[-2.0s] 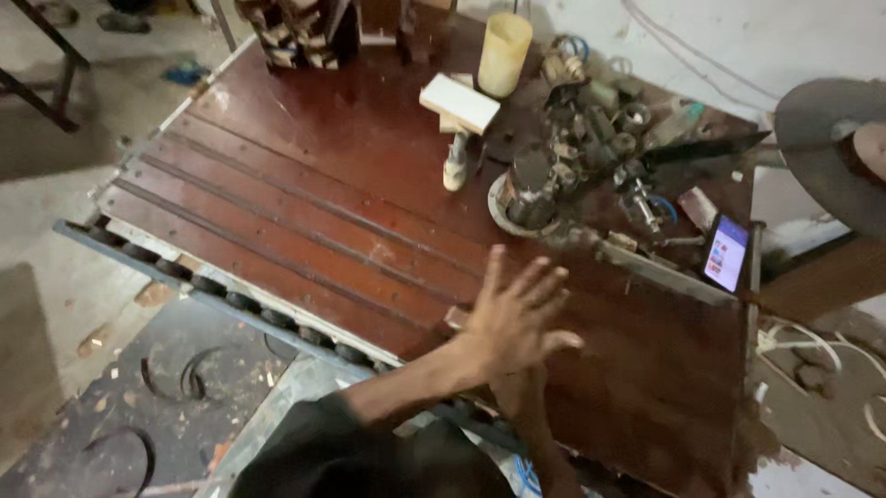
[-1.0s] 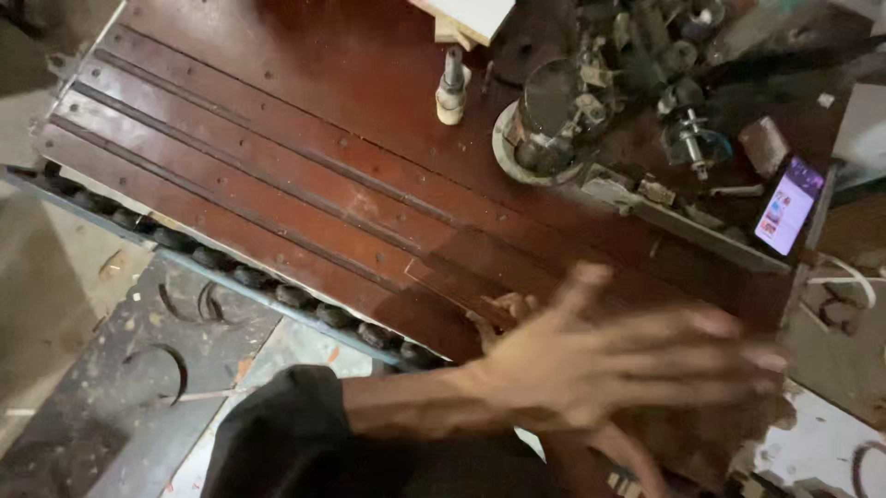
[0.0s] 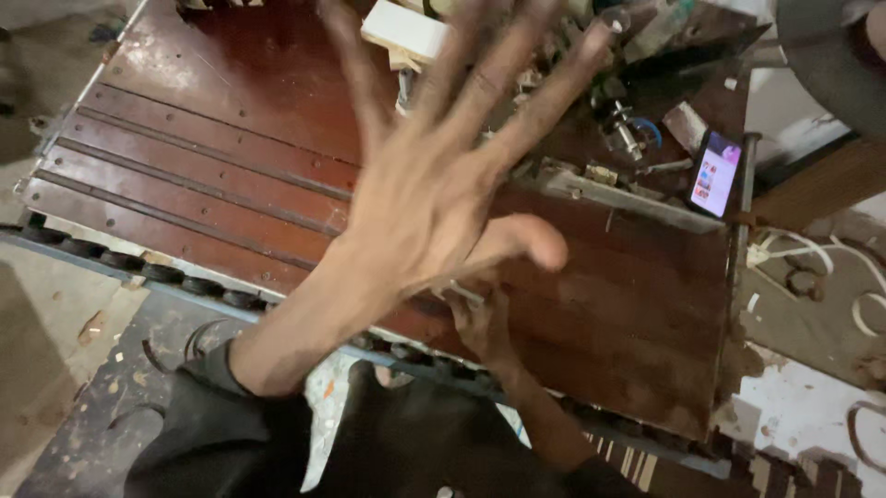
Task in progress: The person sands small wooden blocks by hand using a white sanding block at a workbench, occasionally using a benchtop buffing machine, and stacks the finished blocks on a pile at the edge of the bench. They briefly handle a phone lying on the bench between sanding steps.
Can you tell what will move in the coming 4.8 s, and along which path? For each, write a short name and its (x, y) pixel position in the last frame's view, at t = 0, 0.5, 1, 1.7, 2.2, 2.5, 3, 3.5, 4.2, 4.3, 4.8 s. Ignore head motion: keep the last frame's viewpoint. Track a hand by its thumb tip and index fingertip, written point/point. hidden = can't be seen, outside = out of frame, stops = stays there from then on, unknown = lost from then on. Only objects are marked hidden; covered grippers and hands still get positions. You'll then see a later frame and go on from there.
white laminated wooden block: (464, 292) (423, 277) (424, 277) (426, 276) (467, 293) (454, 293) (488, 295) (491, 302) (511, 397) (506, 411) (489, 364)
left hand: (548, 260)/(553, 111) (541, 305)/(548, 231) (551, 340)/(563, 270) (551, 309)/(554, 240) (583, 343)/(590, 271) (483, 234)/(475, 180) (527, 242)/(532, 199) (532, 215)/(567, 188) (442, 413)/(440, 403) (464, 412)/(469, 382) (461, 325)/(473, 302)
right hand: (439, 288)/(452, 273) (434, 295)/(442, 265) (486, 288)/(462, 260) (447, 315)/(456, 276) (453, 306)/(462, 280) (452, 301)/(471, 284) (467, 283)/(490, 260) (482, 286)/(496, 259) (547, 374)/(543, 360) (542, 365)/(538, 347) (474, 359)/(483, 317)

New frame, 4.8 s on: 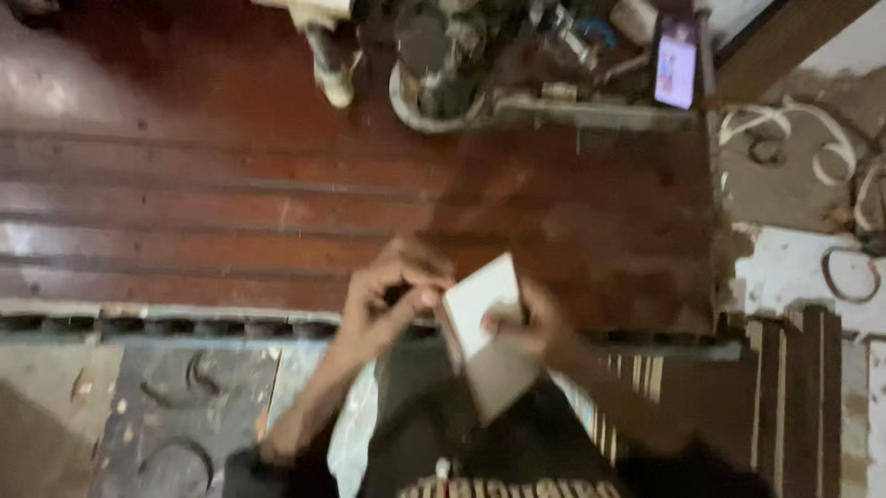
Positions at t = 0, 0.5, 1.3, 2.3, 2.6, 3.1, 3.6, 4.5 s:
white laminated wooden block: (489, 335) (521, 422) (529, 382) (387, 291) outside outside outside outside
left hand: (450, 306)/(456, 279) (466, 393)/(467, 393) (502, 360)/(498, 308) (231, 226)/(266, 225) (192, 187)/(172, 175) (264, 199)/(246, 198) outside outside
right hand: (473, 334)/(471, 285) (519, 435)/(492, 391) (527, 326)/(517, 303) (369, 288)/(388, 222) outside outside outside outside

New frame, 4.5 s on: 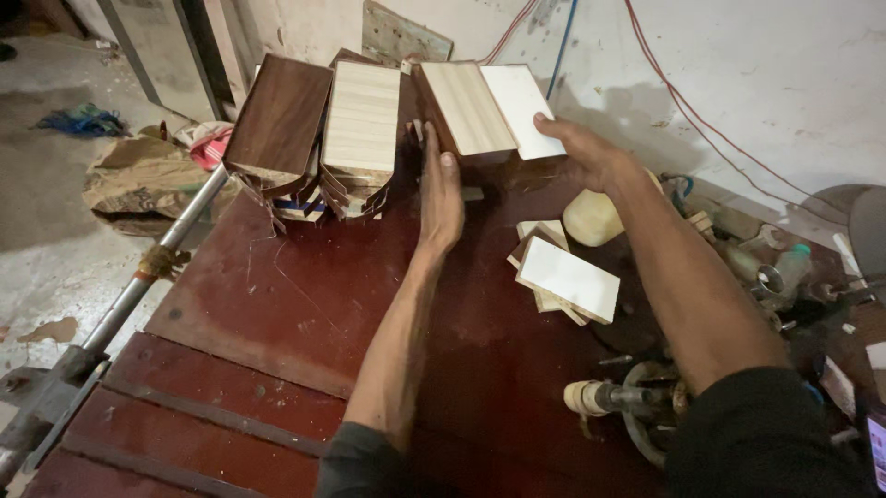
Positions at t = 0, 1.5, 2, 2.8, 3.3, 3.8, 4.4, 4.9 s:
white laminated wooden block: (523, 111) hidden hidden hidden hidden (553, 141) stops
white laminated wooden block: (568, 279) (568, 279) (568, 279) (568, 279) (568, 279) (568, 279) (572, 280) outside
right hand: (526, 109)/(520, 122) outside outside outside outside outside outside outside/(484, 488)

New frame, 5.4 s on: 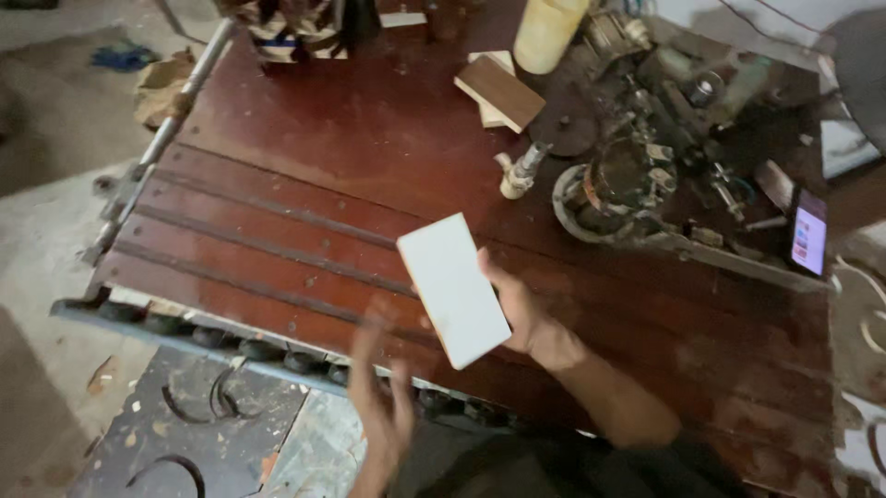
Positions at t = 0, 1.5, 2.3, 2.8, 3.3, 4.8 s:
white laminated wooden block: (454, 290) (558, 265) (562, 281) (563, 278) (582, 291) (483, 228)
left hand: (418, 356)/(403, 317) (528, 274)/(521, 236) (521, 285)/(516, 251) (517, 293)/(513, 262) (528, 301)/(527, 276) (482, 264)/(440, 228)
right hand: (480, 251)/(430, 261) (524, 282)/(543, 244) (638, 254)/(642, 246) (594, 271)/(601, 259) (553, 315)/(566, 282) (533, 267)/(493, 256)

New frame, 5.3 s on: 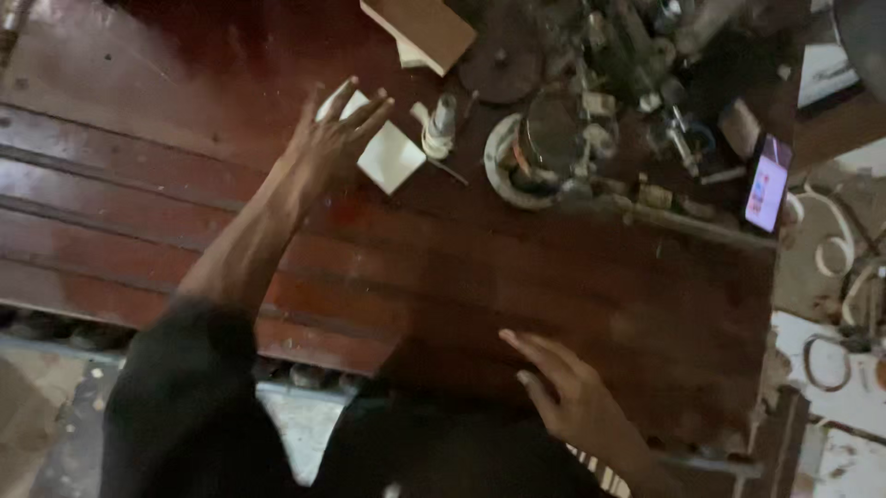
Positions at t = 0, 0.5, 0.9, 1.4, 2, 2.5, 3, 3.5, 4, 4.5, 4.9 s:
white laminated wooden block: (371, 137) (534, 286) (511, 307) (492, 334) (501, 344) (513, 342) (504, 342) (496, 342) (481, 328) (488, 329) (522, 349)
left hand: (351, 172)/(378, 88) (434, 329)/(437, 261) (393, 294)/(458, 232) (477, 312)/(515, 236) (504, 375)/(500, 307) (497, 361)/(502, 313) (474, 328)/(500, 319) (500, 351)/(495, 326) (451, 316)/(426, 229) (587, 380)/(572, 255) (569, 318)/(565, 247)
right hand: (522, 379)/(508, 337) (494, 316)/(479, 309) (469, 337)/(465, 323) (456, 336)/(460, 323) (549, 368)/(523, 310) (568, 305)/(520, 296) (460, 360)/(457, 282) (525, 431)/(571, 277) (491, 334)/(505, 317) (480, 342)/(492, 326) (496, 349)/(509, 327)

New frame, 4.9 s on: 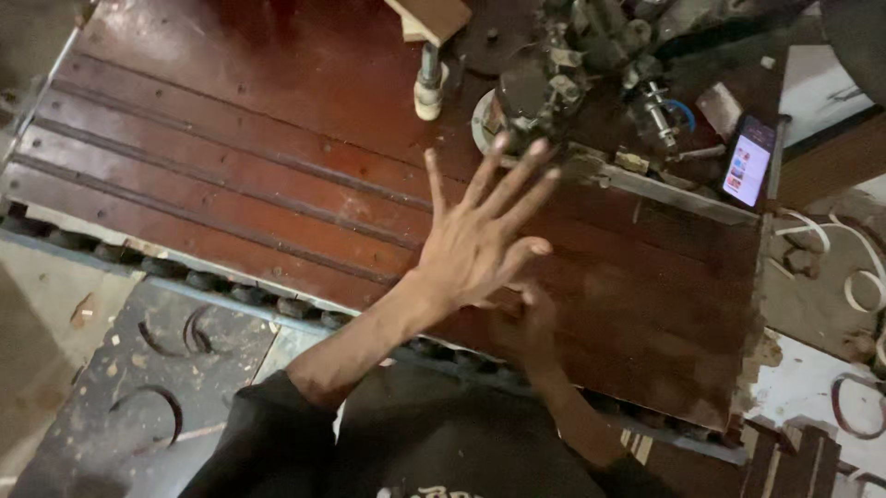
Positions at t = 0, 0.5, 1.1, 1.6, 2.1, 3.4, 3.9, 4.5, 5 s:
white laminated wooden block: (498, 302) (464, 293) (427, 284) (418, 271) hidden hidden hidden hidden hidden
left hand: (537, 259)/(537, 195) (562, 278)/(548, 215) (584, 338)/(593, 250) (555, 287)/(562, 225) (635, 322)/(656, 190) unknown
right hand: (473, 299)/(488, 281) (456, 294)/(472, 272) (465, 303)/(467, 280) (472, 302)/(483, 263) (457, 296)/(461, 275) unknown

